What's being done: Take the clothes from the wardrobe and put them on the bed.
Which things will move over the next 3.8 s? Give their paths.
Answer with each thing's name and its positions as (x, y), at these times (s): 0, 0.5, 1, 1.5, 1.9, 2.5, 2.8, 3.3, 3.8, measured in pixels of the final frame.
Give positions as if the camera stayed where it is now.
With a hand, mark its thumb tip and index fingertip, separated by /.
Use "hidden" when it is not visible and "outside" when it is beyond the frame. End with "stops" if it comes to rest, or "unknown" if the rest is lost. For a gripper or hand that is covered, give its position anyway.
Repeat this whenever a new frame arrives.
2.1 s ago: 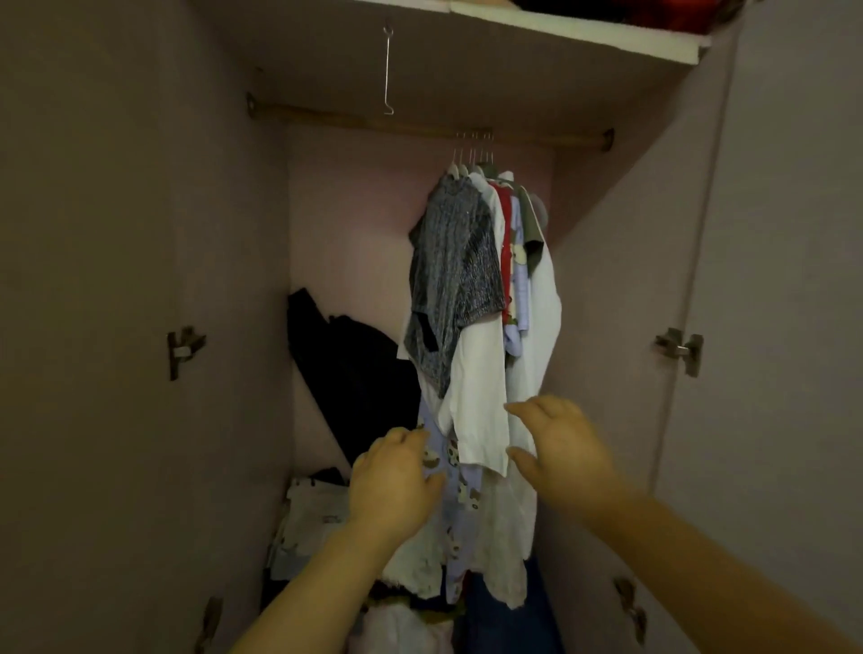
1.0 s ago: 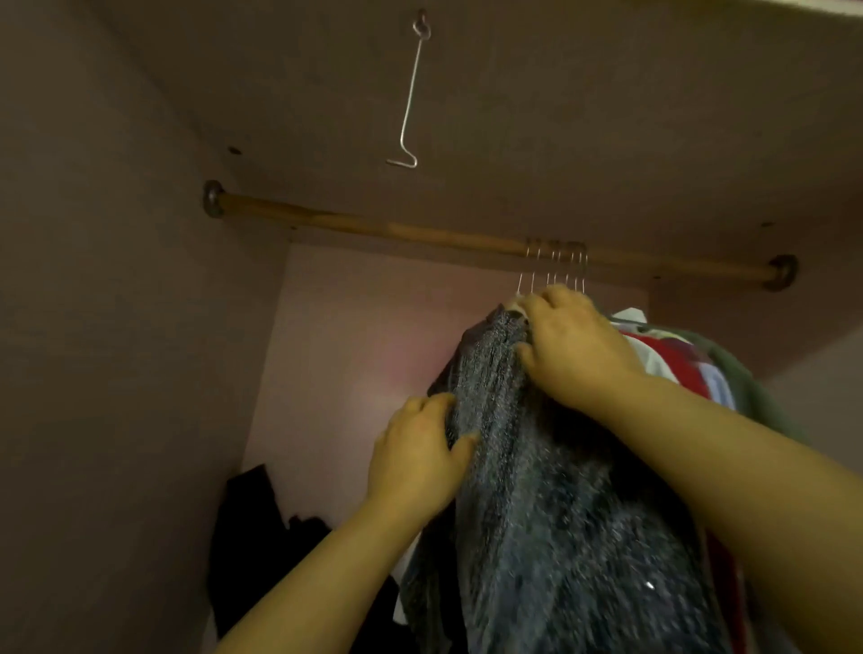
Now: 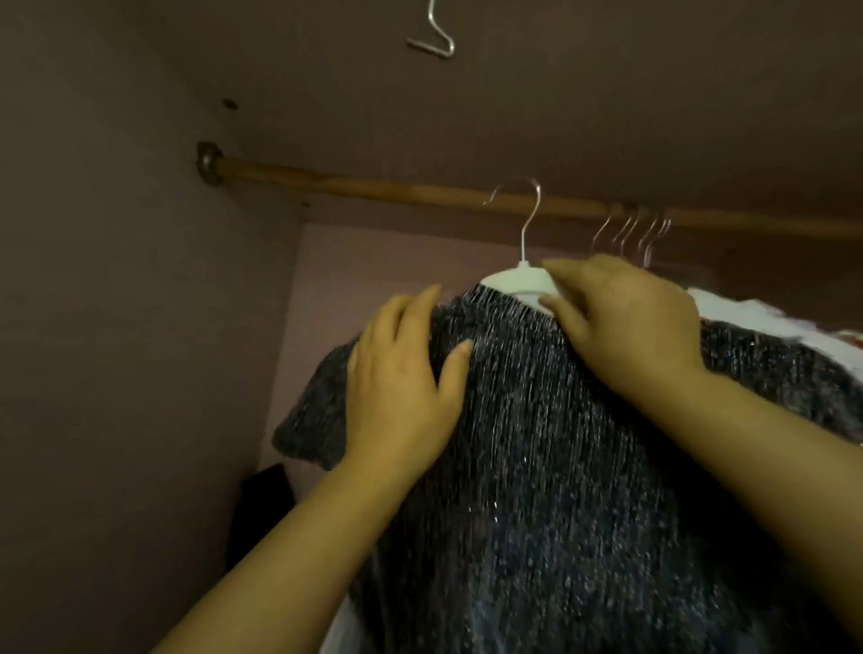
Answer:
dark gray glittery top on hanger: (566, 472) outside hidden hidden hidden hidden hidden hidden hidden
left hand: (466, 331)/(433, 277) outside unknown
right hand: (540, 286)/(538, 266) outside/(307, 634) unknown

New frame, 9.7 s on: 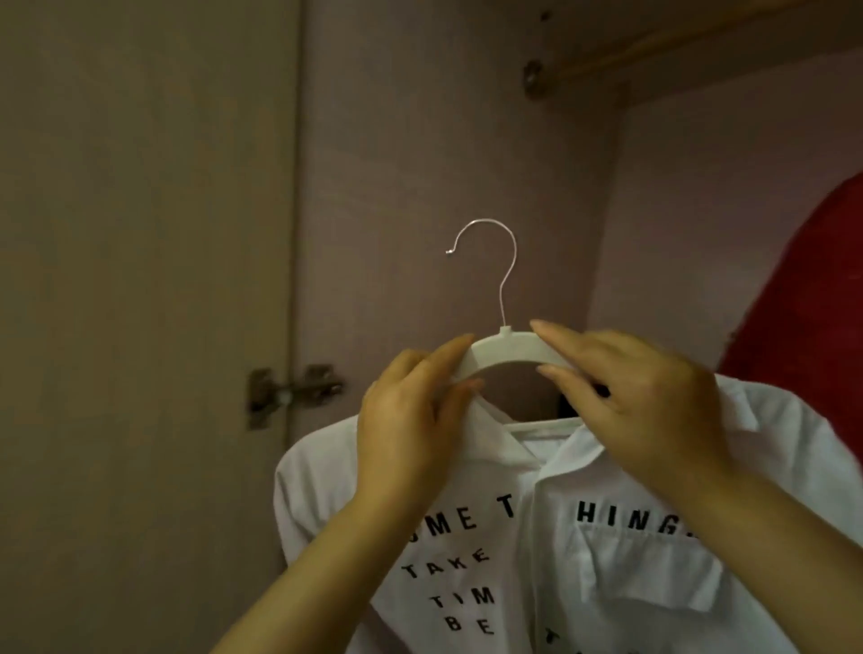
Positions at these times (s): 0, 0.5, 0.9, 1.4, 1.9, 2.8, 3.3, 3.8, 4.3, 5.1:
white lettered shirt on hanger: (539, 539) outside hidden hidden hidden hidden hidden hidden hidden hidden
left hand: (478, 374)/(471, 328) outside unknown
right hand: (548, 360)/(536, 319) (51, 622)/(31, 537) unknown

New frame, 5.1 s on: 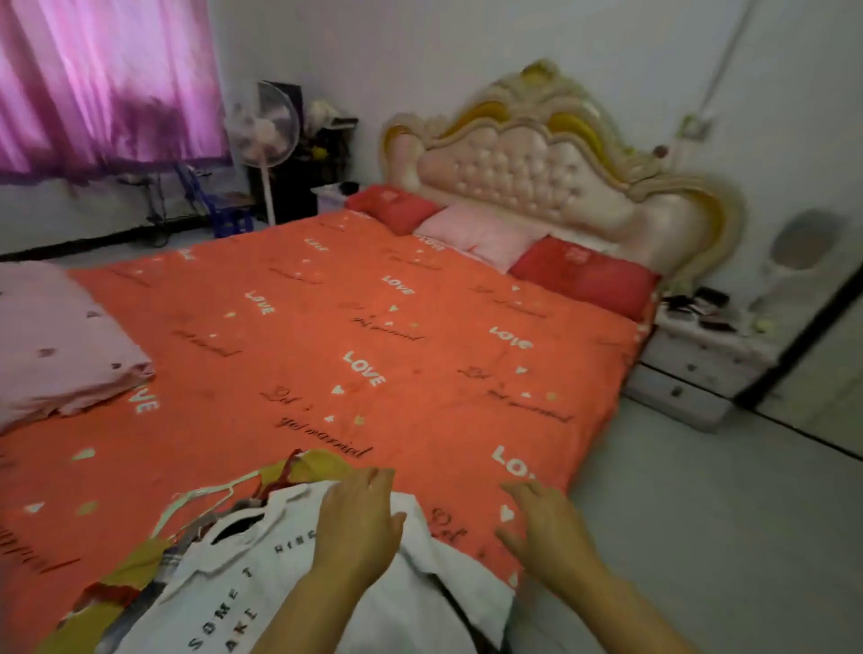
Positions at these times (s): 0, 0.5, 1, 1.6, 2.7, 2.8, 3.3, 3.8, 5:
left hand: (409, 494)/(397, 453) outside unknown
right hand: (496, 567)/(501, 507) outside unknown

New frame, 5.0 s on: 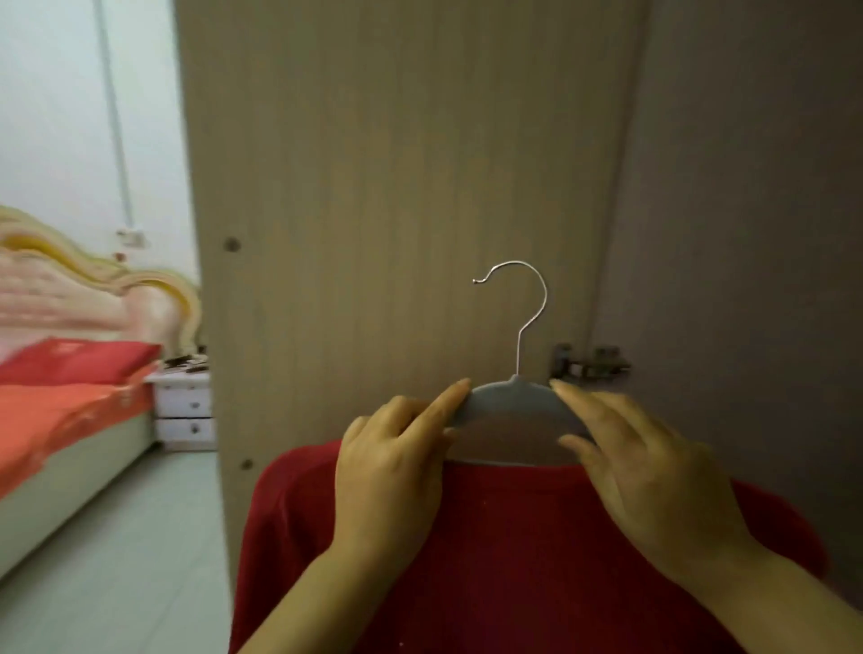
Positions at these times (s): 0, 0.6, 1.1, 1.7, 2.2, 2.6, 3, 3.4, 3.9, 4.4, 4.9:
red top on gray hanger: (519, 566) outside outside outside outside outside outside outside outside outside hidden
left hand: (444, 425)/(459, 374) outside outside outside outside outside outside outside outside outside outside
right hand: (562, 427)/(560, 373) outside outside outside outside outside outside outside outside outside outside

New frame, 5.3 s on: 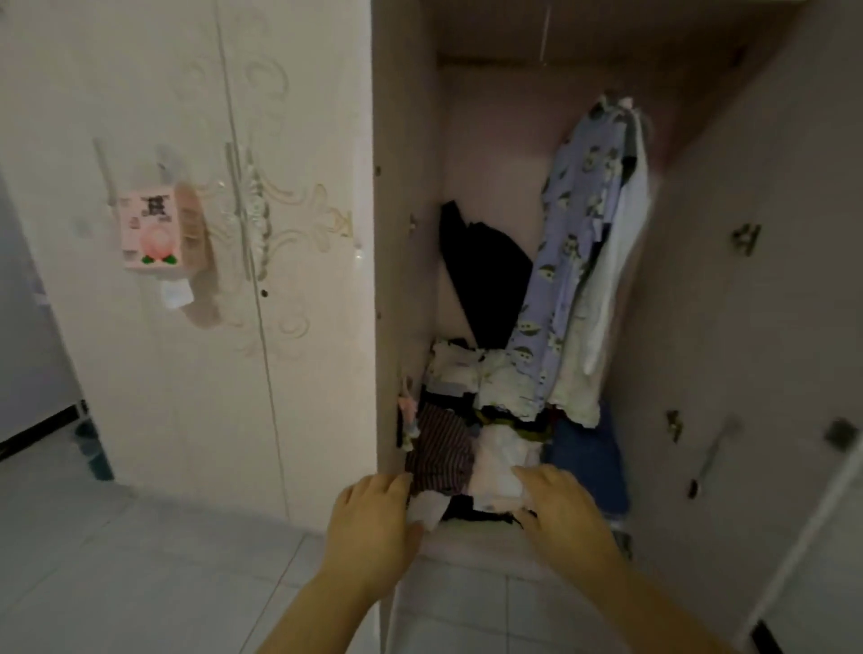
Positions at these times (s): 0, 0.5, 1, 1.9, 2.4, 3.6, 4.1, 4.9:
lavender cartoon-print nightgown on hanger: (569, 249) (569, 249) (569, 249) (569, 249) (611, 170) (559, 194) (475, 283) (363, 574)
left hand: (428, 504)/(417, 459) (529, 393)/(528, 361) (568, 292)/(562, 274) (565, 188)/(559, 174) (579, 163)/(573, 146) (537, 155)/(529, 136) (475, 229)/(462, 219) (454, 413)/(407, 412)
right hand: (522, 563)/(514, 508) (592, 407)/(595, 380) (603, 301)/(604, 276) (583, 160)/(579, 141) (623, 114)/(623, 93) (563, 142)/(556, 132) (492, 219)/(479, 205) (403, 382)/(402, 332)

